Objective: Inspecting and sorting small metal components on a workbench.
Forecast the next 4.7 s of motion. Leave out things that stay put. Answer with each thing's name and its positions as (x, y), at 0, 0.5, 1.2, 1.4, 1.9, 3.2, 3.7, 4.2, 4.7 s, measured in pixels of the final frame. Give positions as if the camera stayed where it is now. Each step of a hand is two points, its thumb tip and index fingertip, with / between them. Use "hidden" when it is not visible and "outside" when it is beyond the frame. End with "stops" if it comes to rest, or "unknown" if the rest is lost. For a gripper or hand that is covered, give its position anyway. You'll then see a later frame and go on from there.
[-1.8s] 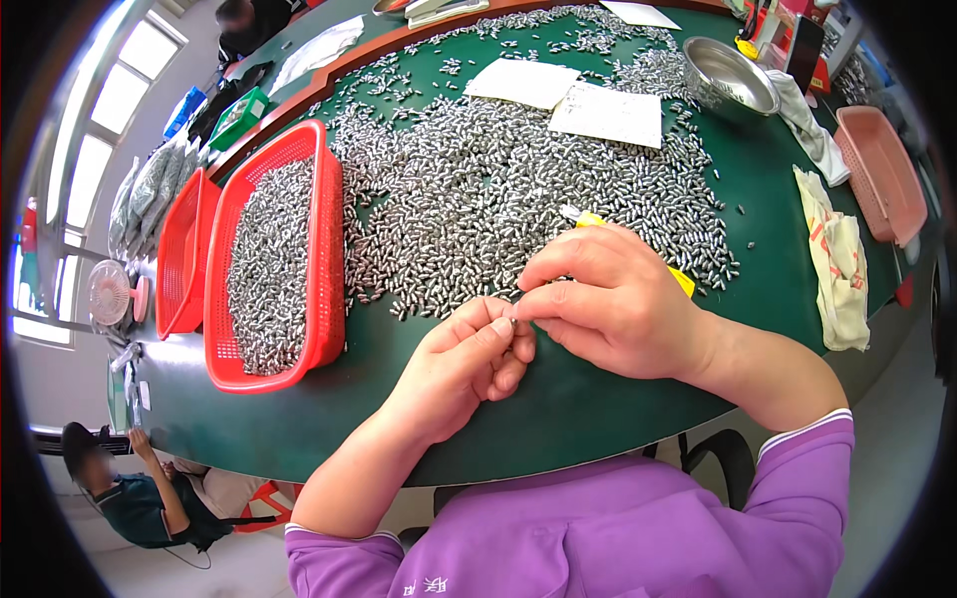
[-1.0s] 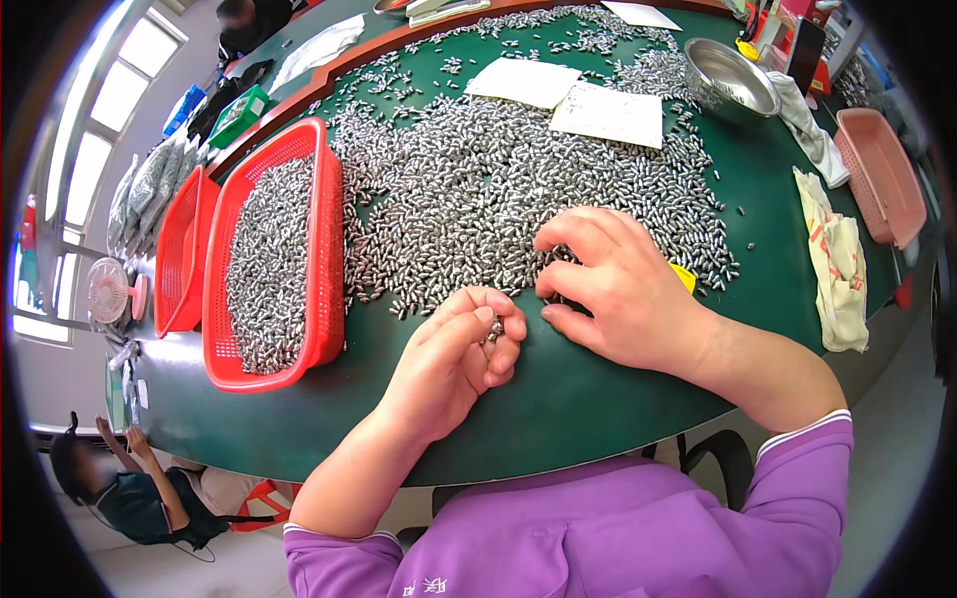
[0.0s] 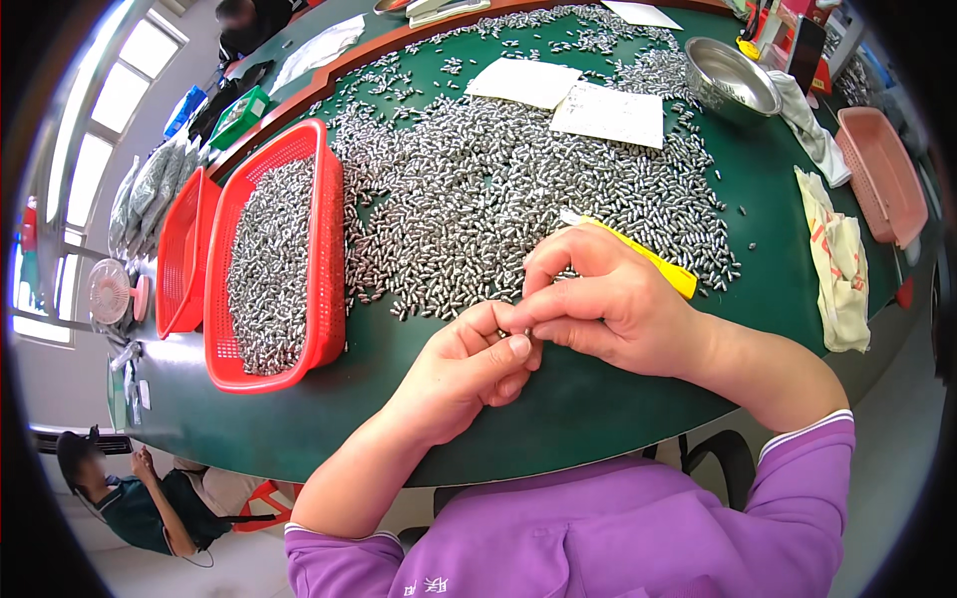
yellow utility knife: (636, 250) (636, 250) (622, 240) (616, 234) (548, 337) (568, 347) (560, 345) (598, 294) (636, 240)
handful of silver metal pellets: hidden hidden hidden hidden (483, 351) (482, 357) (475, 353) (481, 342) (489, 329)
silver metal pellet: (528, 332) (521, 325) (503, 317) (502, 317) (509, 336) (515, 337) (511, 337) (482, 325) hidden
left hand: (518, 335)/(528, 330) (507, 325)/(521, 325) (497, 322)/(497, 314) (495, 324)/(494, 319) (505, 351)/(490, 339) (508, 347)/(492, 347) (501, 347)/(488, 342) (475, 327)/(477, 324) (495, 336)/(504, 318)
right hand: (539, 336)/(526, 323) (545, 326)/(535, 318) (613, 246)/(615, 218) (608, 247)/(613, 218) (561, 356)/(559, 332) (555, 357)/(558, 341) (550, 351)/(552, 340) (576, 257)/(571, 235) (554, 310)/(557, 304)

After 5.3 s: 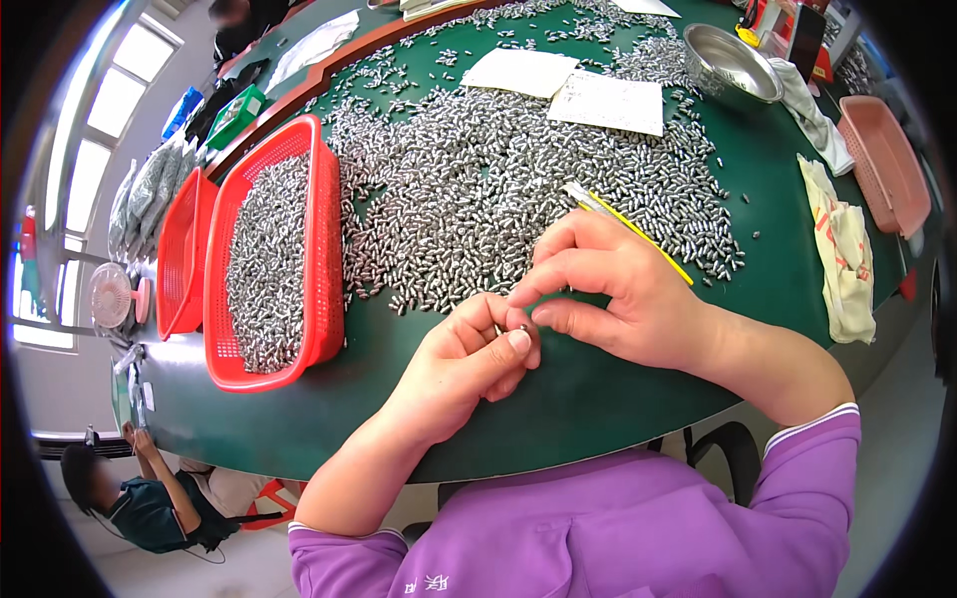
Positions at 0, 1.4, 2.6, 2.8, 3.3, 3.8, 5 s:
yellow utility knife: (634, 229) (634, 229) (634, 229) (618, 220) (601, 286) (568, 334) (565, 337)
handful of silver metal pellets: (495, 332) hidden hidden (466, 328) (482, 342) (477, 342) hidden
left hand: (521, 328)/(522, 328) (506, 317)/(519, 315) (508, 314)/(519, 317) (512, 318)/(501, 316) (507, 337)/(491, 327) stops
right hand: (540, 327)/(529, 313) (549, 311)/(554, 292) (558, 280)/(545, 253) (605, 228)/(599, 191) (584, 298)/(566, 251) (565, 350)/(557, 325) (560, 347)/(549, 334)

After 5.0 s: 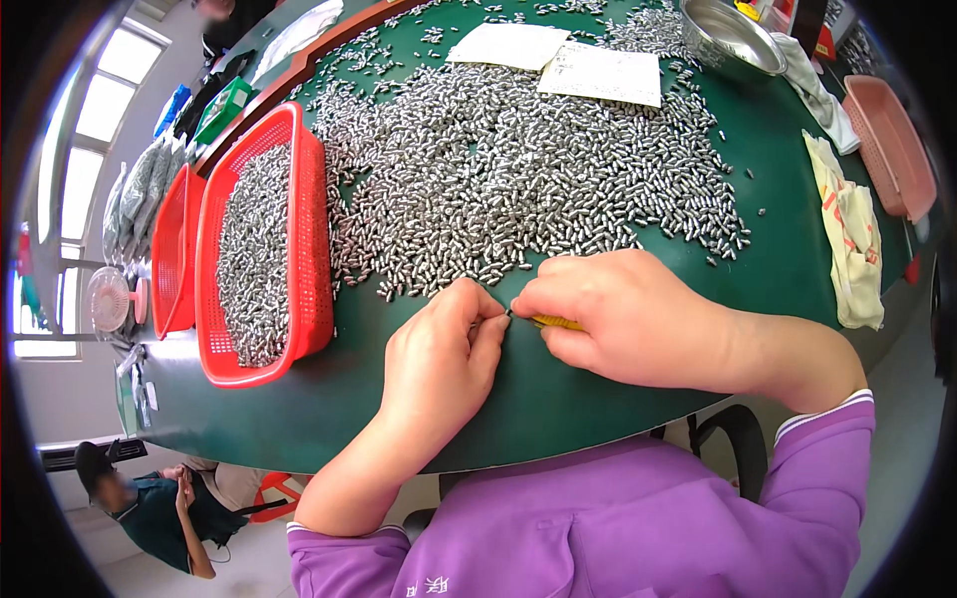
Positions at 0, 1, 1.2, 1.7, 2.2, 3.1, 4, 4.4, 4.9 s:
yellow utility knife: (559, 321) (632, 195) stops
handful of silver metal pellets: hidden hidden hidden hidden (466, 285) hidden (457, 304) (450, 302) (452, 298)
silver metal pellet: (507, 312) (495, 298) (500, 295) (482, 288) (467, 278) hidden hidden hidden hidden
silver metal pellet: hidden hidden hidden hidden hidden (515, 300) (459, 274) (447, 271) (451, 270)
left hand: (497, 321)/(482, 319) (486, 300)/(492, 294) (493, 300)/(495, 294) (474, 290)/(480, 284) (450, 279)/(453, 275) (501, 305)/(510, 302) (444, 275)/(463, 278) (438, 264)/(453, 277) (440, 264)/(460, 273)
right hand: (555, 332)/(543, 318) (533, 307)/(517, 291) (536, 302)/(518, 285) (542, 279)/(533, 262) (546, 283)/(548, 267) (528, 302)/(498, 270) (542, 287)/(527, 276) (546, 286)/(539, 275) (556, 254)/(557, 230)

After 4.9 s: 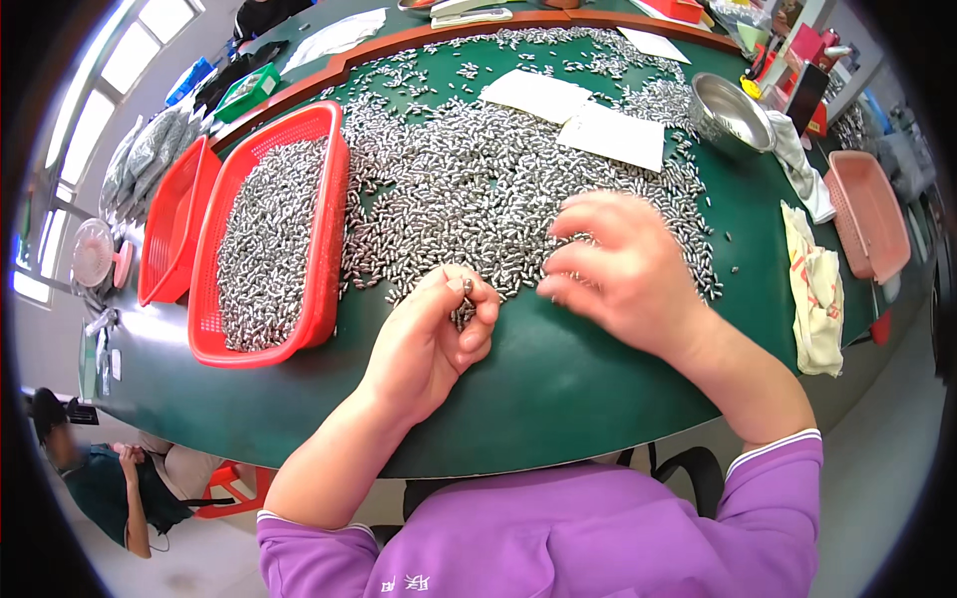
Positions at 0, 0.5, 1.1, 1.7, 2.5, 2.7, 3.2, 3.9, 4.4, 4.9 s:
handful of silver metal pellets: (464, 311) hidden hidden hidden (479, 319) (478, 332) (491, 352) (493, 351) (494, 351) hidden
left hand: (457, 279)/(474, 289) (482, 288)/(492, 287) (511, 319)/(526, 314) (512, 313)/(526, 316) (485, 309)/(496, 285) (485, 312)/(499, 289) (514, 323)/(520, 314) (517, 314)/(525, 323) (509, 311)/(523, 313) (509, 314)/(518, 308)
right hand: (557, 286)/(563, 266) (538, 314)/(538, 297) (539, 317)/(523, 293) (542, 315)/(530, 297) (550, 299)/(540, 282) (552, 301)/(549, 288) (542, 313)/(534, 294) (541, 312)/(526, 286) (551, 291)/(540, 276) (553, 298)/(548, 283)

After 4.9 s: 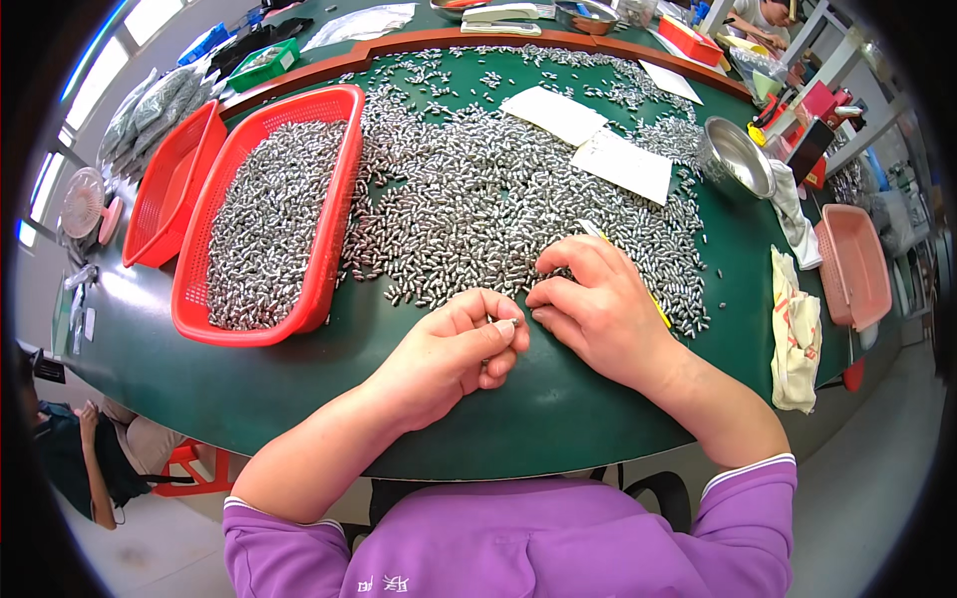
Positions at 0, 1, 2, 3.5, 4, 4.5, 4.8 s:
handful of silver metal pellets: hidden hidden (481, 337) (488, 359) (482, 332) (484, 355) hidden
left hand: (508, 324)/(516, 319) (512, 324)/(524, 326) (487, 300)/(506, 301) (506, 315)/(517, 325) (479, 298)/(506, 302) (501, 316)/(514, 315) (509, 321)/(517, 322)
right hand: (548, 313)/(545, 298) (537, 330)/(534, 314) (544, 319)/(542, 305) (541, 324)/(535, 308) (552, 314)/(549, 294) (545, 317)/(544, 305) (538, 326)/(537, 312)

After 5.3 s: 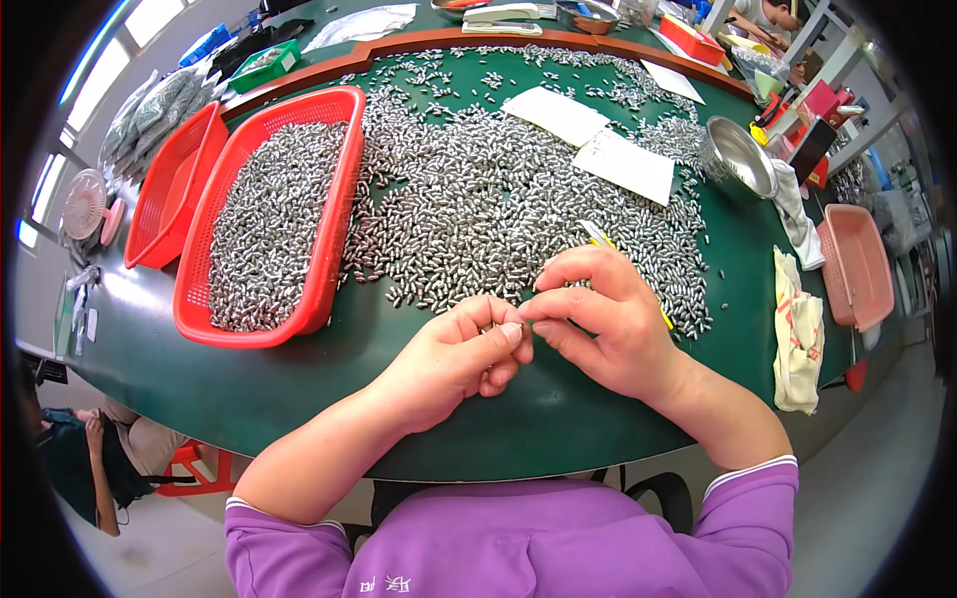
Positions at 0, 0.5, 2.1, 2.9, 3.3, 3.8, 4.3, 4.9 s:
handful of silver metal pellets: hidden hidden hidden hidden (486, 355) (484, 355) (494, 337) (490, 337)
silver metal pellet: hidden hidden (534, 332) (524, 327) (513, 320) hidden hidden hidden
left hand: (514, 323)/(520, 329) (507, 317)/(519, 326) (517, 336)/(522, 335) (512, 322)/(521, 328) (509, 324)/(519, 323) (505, 324)/(514, 314) (524, 340)/(525, 337) (521, 334)/(522, 336)
right hand: (539, 327)/(535, 314) (548, 321)/(541, 306) (546, 334)/(545, 320) (543, 335)/(535, 320) (565, 301)/(563, 290) (555, 319)/(560, 309) (539, 346)/(533, 326) (541, 338)/(537, 317)

